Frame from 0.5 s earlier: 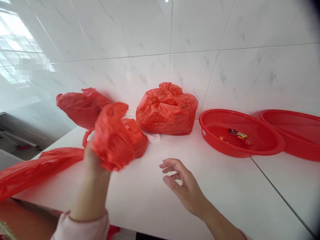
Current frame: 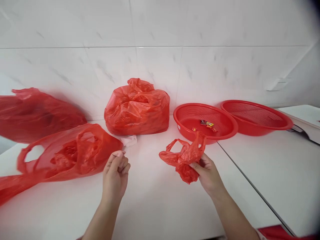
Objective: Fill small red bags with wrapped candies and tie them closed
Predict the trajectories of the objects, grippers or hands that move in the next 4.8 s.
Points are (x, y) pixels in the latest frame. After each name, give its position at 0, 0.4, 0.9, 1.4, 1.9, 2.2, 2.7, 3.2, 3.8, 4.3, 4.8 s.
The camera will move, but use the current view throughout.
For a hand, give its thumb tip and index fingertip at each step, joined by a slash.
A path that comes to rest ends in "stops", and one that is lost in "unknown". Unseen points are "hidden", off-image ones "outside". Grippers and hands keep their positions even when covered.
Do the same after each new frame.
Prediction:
small red plastic bag: (185, 159) (174, 175) (184, 157) (198, 153) (169, 160) (168, 171) (173, 174) (175, 178) (180, 199) (179, 199) (186, 193)
red plastic colander basket: (205, 123) (205, 123) (205, 123) (205, 123) (205, 123) (205, 123) (205, 123) (205, 123) (204, 127) (200, 133) (200, 133)
pair of red wrapped candies: (195, 130) (195, 130) (195, 130) (195, 130) (195, 130) (195, 130) (195, 130) (195, 130) (195, 130) (195, 130) (202, 140)
left hand: (125, 153)/(126, 157) (181, 174)/(182, 167) (155, 159)/(149, 161) (170, 168)/(162, 158) (162, 154)/(161, 155) (142, 165)/(138, 161) (167, 166)/(171, 164) (144, 166)/(154, 160) (156, 173)/(165, 166) (158, 170)/(162, 166) (160, 172)/(163, 165)
right hand: (187, 160)/(186, 155) (179, 189)/(180, 161) (228, 162)/(227, 151) (222, 158)/(223, 132) (177, 174)/(174, 162) (199, 178)/(187, 163) (185, 181)/(177, 178) (197, 180)/(186, 177) (203, 148)/(197, 139) (198, 153)/(193, 135) (203, 144)/(201, 142)

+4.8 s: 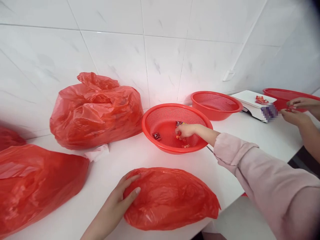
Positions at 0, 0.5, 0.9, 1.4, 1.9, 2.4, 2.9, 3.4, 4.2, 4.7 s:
small red plastic bag: (170, 199) (161, 193) (160, 190) (168, 189) (167, 191) (168, 190) (167, 195) (167, 189) (166, 191) (168, 188)
pair of red wrapped candies: (179, 135) (154, 177) (158, 180) (162, 178) stops
pair of red wrapped candies: (189, 124) (189, 124) (189, 124) (189, 124) (184, 130) (186, 129) (156, 174) (147, 184) stops
pair of dark brown wrapped candies: (178, 124) (178, 124) (178, 124) (178, 124) (178, 124) (178, 124) (178, 124) (178, 124) (170, 128) (161, 132)
left hand: (138, 185)/(142, 174) (143, 194)/(140, 167) (139, 200)/(136, 166) (141, 199)/(136, 166) (141, 195)/(137, 167) (141, 195)/(136, 167) stops
right hand: (180, 139)/(178, 137) (159, 174)/(152, 176) (167, 172)/(163, 177) (184, 126)/(181, 121) (190, 136)/(184, 133) (187, 134)/(186, 133) (158, 177)/(155, 177) (161, 130)/(160, 129) unknown

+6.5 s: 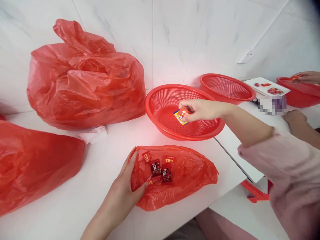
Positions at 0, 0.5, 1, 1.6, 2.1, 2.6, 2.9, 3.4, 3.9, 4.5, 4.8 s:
small red plastic bag: (173, 176) (175, 187) (169, 184) (163, 224) outside hidden hidden (182, 207) (162, 177) (161, 181) (164, 179)
yellow and blue wrapped candy: (181, 117) (162, 194) (162, 194) (162, 194) hidden hidden hidden hidden hidden hidden hidden
red wrapped candy: (185, 111) (169, 154) (165, 165) hidden hidden hidden hidden hidden hidden hidden hidden
left hand: (143, 178)/(137, 149) (144, 179)/(137, 150) (129, 190)/(125, 164) outside unknown
right hand: (183, 121)/(184, 117) (168, 166)/(167, 156) (208, 183)/(196, 163) (225, 200)/(206, 182) (284, 139)/(251, 144) unknown

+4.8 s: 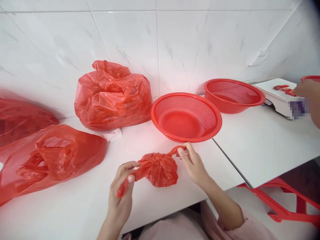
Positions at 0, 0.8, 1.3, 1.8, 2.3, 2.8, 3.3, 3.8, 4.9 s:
small red plastic bag: (160, 169) (165, 184) (164, 184) (166, 179) (171, 185) (167, 184) (157, 174) (154, 179) (152, 193)
left hand: (134, 172)/(141, 176) (159, 176)/(163, 177) (161, 176)/(164, 178) (141, 187)/(137, 204) (174, 186)/(173, 185) (161, 167)/(167, 164) (160, 175)/(158, 174) (150, 169)/(147, 164) (147, 178)/(145, 175)
right hand: (178, 151)/(178, 154) (168, 164)/(170, 168) (166, 165)/(168, 172) (184, 154)/(193, 162) (162, 170)/(170, 169) (166, 154)/(169, 153) (170, 171)/(161, 164) (159, 171)/(157, 170) (156, 179)/(151, 178)

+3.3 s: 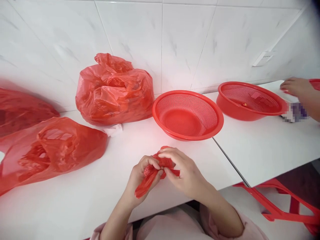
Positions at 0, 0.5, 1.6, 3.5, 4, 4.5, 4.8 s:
small red plastic bag: (158, 170) (154, 175) (151, 188) hidden hidden hidden hidden
left hand: (160, 170)/(158, 170) (150, 165)/(148, 159) (147, 174)/(146, 171) unknown
right hand: (170, 168)/(162, 160) (159, 167)/(157, 166) (157, 175)/(151, 173) (128, 210)/(124, 205) (132, 204)/(130, 208) stops

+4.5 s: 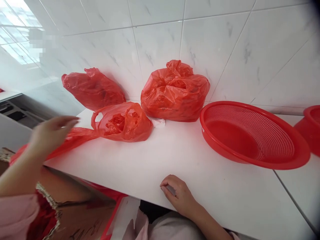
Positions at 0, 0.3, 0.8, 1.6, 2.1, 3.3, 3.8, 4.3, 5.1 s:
small red plastic bag: (115, 124) (114, 122) (165, 129) (196, 164) (209, 169) (195, 166) (190, 170) (196, 179) (191, 171)
left hand: (93, 120)/(89, 121) (111, 111)/(105, 114) (153, 136)/(153, 140) (157, 151)/(158, 145) (181, 157)/(185, 157) (190, 168)/(195, 172) (171, 170)/(177, 169) (173, 186)/(174, 196) (171, 176)/(170, 182)
right hand: (165, 188)/(162, 191) (165, 188)/(163, 190) (187, 167)/(178, 159) (245, 167)/(240, 171) (243, 178)/(237, 170) (205, 169)/(198, 169) (216, 183)/(203, 166) (214, 186)/(199, 162) (208, 185)/(199, 160)

